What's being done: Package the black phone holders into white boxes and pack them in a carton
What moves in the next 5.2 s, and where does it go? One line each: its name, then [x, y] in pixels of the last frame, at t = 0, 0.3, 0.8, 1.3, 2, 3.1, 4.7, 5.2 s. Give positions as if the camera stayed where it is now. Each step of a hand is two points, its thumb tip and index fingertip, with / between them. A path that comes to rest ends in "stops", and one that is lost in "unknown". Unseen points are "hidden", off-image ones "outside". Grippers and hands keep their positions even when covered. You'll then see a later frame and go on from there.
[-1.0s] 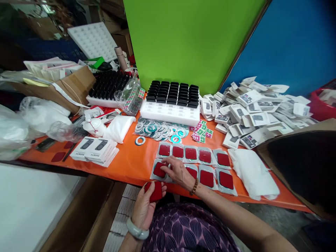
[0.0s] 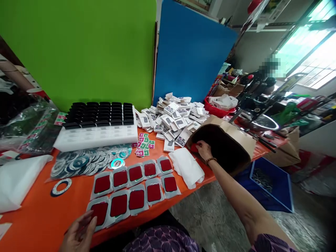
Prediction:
red adhesive pad: [99, 213] [99, 213] [99, 213] [93, 219] [78, 226] hidden [126, 205] [126, 205]
bagged phone holder: [98, 213] [98, 213] [98, 216] [91, 222] [79, 229] hidden [126, 206] [126, 206]
left hand: [96, 217]/[92, 214] [96, 221]/[91, 215] [104, 216]/[111, 202] [101, 218]/[106, 205] [90, 224]/[92, 210] unknown
right hand: [197, 145]/[196, 144] [195, 147]/[195, 143] [181, 155]/[180, 152] [107, 227]/[100, 212] [110, 226]/[103, 211] [142, 169]/[141, 159] [182, 171]/[180, 166] [189, 166]/[185, 162]

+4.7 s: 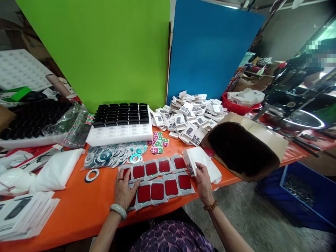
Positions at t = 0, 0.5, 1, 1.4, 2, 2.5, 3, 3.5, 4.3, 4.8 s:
red adhesive pad: [131, 198] [131, 198] [131, 198] [131, 198] [131, 198] [131, 198] [139, 195] [134, 185] [146, 210] hidden
bagged phone holder: [131, 200] [131, 200] [131, 200] [131, 200] [131, 200] [131, 200] [138, 196] [133, 184] [145, 208] hidden
white product box: [190, 162] [195, 159] [131, 200] [114, 233] outside [116, 238] [119, 235] [126, 235] [144, 240] [142, 249]
left hand: [139, 178]/[131, 170] [150, 176]/[143, 167] [126, 189]/[137, 183] [100, 216]/[128, 209] [104, 242]/[132, 229] [109, 220]/[132, 216] [111, 220]/[129, 213] [117, 220]/[141, 219] [136, 228]/[155, 214] outside/[159, 226]
right hand: [197, 169]/[195, 164] [205, 164]/[201, 160] [133, 228]/[131, 203] [133, 198]/[130, 193] [116, 211]/[126, 219] [140, 200]/[140, 188] [134, 196]/[138, 185] [130, 181]/[134, 171] [143, 213]/[140, 207] [145, 246]/[137, 233]

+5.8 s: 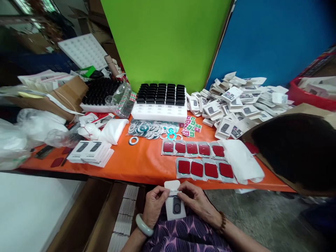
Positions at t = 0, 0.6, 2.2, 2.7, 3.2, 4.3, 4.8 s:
bagged phone holder with red pad: [168, 147] [168, 147] [168, 147] [168, 147] [168, 147] [164, 153] [167, 153]
white product box: [175, 203] [176, 204] hidden [128, 162] stops
white product box: [225, 129] [225, 129] [226, 125] [199, 144] [156, 180] [147, 174] [164, 184]
right hand: [178, 194]/[179, 196] [177, 191]/[180, 196] [225, 133]/[230, 127] [210, 139]/[206, 139] [170, 148]/[170, 142] [163, 150]/[164, 144] [172, 151]/[178, 146]

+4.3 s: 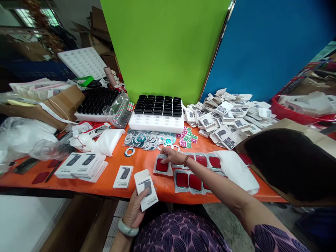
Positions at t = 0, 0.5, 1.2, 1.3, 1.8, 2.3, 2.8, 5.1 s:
bagged phone holder with red pad: [162, 165] [167, 167] [178, 192] [176, 194] hidden hidden hidden hidden
white product box: [146, 190] [164, 202] [176, 213] [177, 214] [169, 212] [170, 214] [175, 218] [127, 170]
left hand: [151, 188]/[150, 181] [170, 199]/[169, 195] [180, 213]/[181, 203] [182, 215]/[182, 205] [177, 226]/[175, 211] [170, 218]/[162, 199] [172, 208]/[170, 206] [131, 170]/[124, 162]
right hand: [162, 163]/[162, 156] [172, 165]/[178, 160] [178, 191]/[176, 183] [177, 196]/[174, 188] [167, 220]/[163, 210] [174, 202]/[174, 192] [176, 202]/[175, 209] [213, 133]/[209, 134]

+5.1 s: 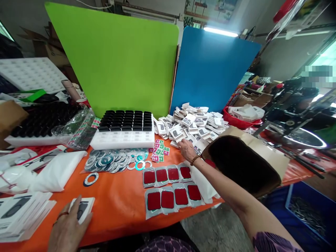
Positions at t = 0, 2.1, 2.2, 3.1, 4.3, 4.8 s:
bagged phone holder with red pad: [149, 177] [146, 170] [146, 171] [139, 220] hidden hidden
white product box: [81, 209] [75, 219] stops
white product box: hidden [106, 239] [104, 239] outside outside outside
left hand: [89, 208]/[81, 197] [110, 219]/[122, 211] [106, 218]/[122, 210] outside/[151, 224] [139, 242]/[140, 238] [141, 234]/[139, 230]
right hand: [181, 146]/[179, 147] [145, 168]/[149, 163] [144, 169]/[150, 166] [140, 221]/[137, 207] [150, 237]/[149, 237] [146, 232]/[147, 230]

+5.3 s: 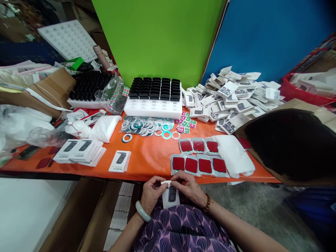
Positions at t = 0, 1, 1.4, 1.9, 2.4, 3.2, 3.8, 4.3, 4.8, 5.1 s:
bagged phone holder with red pad: [178, 164] [178, 164] [178, 164] [178, 164] [178, 164] [178, 164] [173, 163] [172, 153] [175, 171] [172, 178]
white product box: [171, 195] [168, 194] [149, 167] [122, 156] [118, 160] stops
white product box: hidden hidden [231, 121] [225, 119] [220, 113] [160, 185] [163, 187] [165, 188] [174, 193] [175, 195]
left hand: [168, 184]/[166, 182] [167, 189]/[166, 187] [151, 172]/[147, 159] [121, 163]/[128, 159] unknown
right hand: [171, 182]/[172, 184] [172, 189]/[169, 186] [166, 163]/[165, 155] [228, 121]/[230, 112] [225, 111]/[219, 111] [178, 171]/[171, 155] [173, 169]/[168, 153] [173, 151]/[175, 144] [176, 169]/[177, 162] [172, 179]/[169, 174]

